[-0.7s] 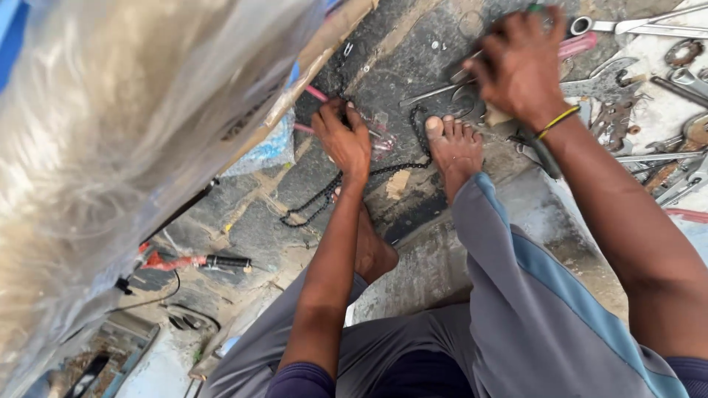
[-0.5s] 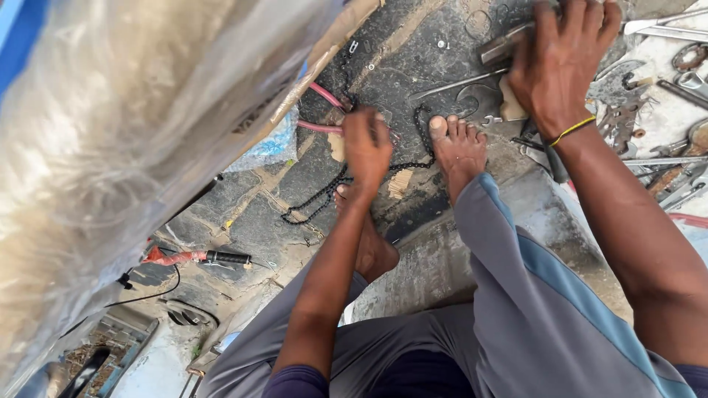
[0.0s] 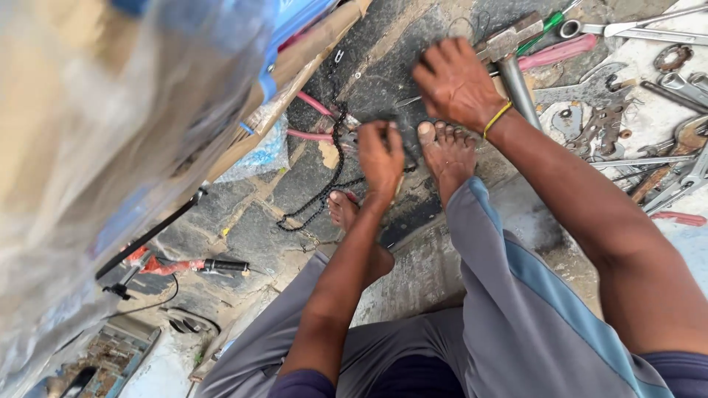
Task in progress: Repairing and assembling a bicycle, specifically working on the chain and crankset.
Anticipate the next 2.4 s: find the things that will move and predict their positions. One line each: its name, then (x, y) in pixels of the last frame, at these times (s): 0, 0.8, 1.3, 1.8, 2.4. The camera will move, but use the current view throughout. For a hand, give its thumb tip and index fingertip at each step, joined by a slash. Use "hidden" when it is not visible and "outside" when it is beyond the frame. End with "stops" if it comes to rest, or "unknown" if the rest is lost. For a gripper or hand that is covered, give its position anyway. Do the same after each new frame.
black bicycle chain: (337, 171) (303, 203) (298, 193) (299, 194) (293, 194)
thin metal ring: (460, 31) (547, 19) (588, 14) stops
left hand: (395, 124)/(387, 124) (344, 121)/(335, 121) (340, 145)/(330, 144) stops

